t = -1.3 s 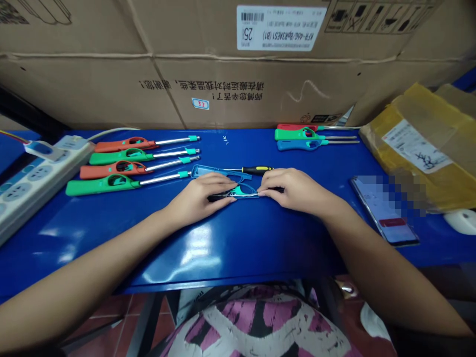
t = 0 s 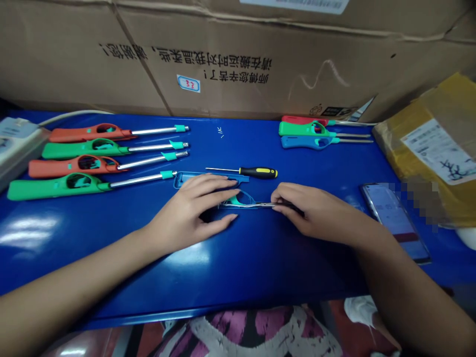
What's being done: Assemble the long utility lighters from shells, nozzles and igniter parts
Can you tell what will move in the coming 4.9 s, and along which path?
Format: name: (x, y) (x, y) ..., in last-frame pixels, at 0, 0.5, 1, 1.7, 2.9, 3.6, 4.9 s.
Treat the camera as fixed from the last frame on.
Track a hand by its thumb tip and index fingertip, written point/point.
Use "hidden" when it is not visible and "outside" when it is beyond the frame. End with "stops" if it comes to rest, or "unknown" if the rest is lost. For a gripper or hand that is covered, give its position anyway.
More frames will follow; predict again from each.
left hand: (234, 216)/(244, 195) (258, 205)/(258, 204) (256, 204)/(261, 204) (258, 205)/(263, 204) (258, 207)/(271, 204) (256, 204)/(259, 208) (253, 205)/(256, 203)
right hand: (278, 207)/(275, 210) (276, 204)/(268, 208) (272, 201)/(266, 208) (270, 207)/(266, 211) (276, 209)/(269, 210) (278, 206)/(269, 205) (270, 202)/(268, 201)

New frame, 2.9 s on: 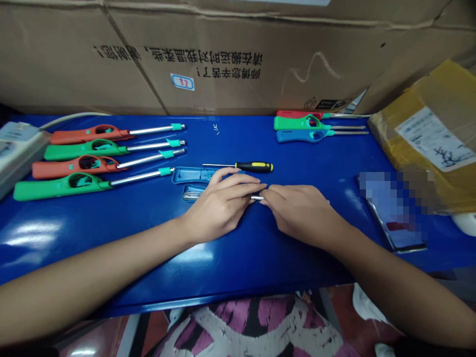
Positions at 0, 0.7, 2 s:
left hand: (253, 199)/(266, 196) (251, 196)/(255, 201) (249, 197)/(252, 196)
right hand: (272, 202)/(266, 203) (274, 198)/(265, 198) (266, 194)/(264, 194)

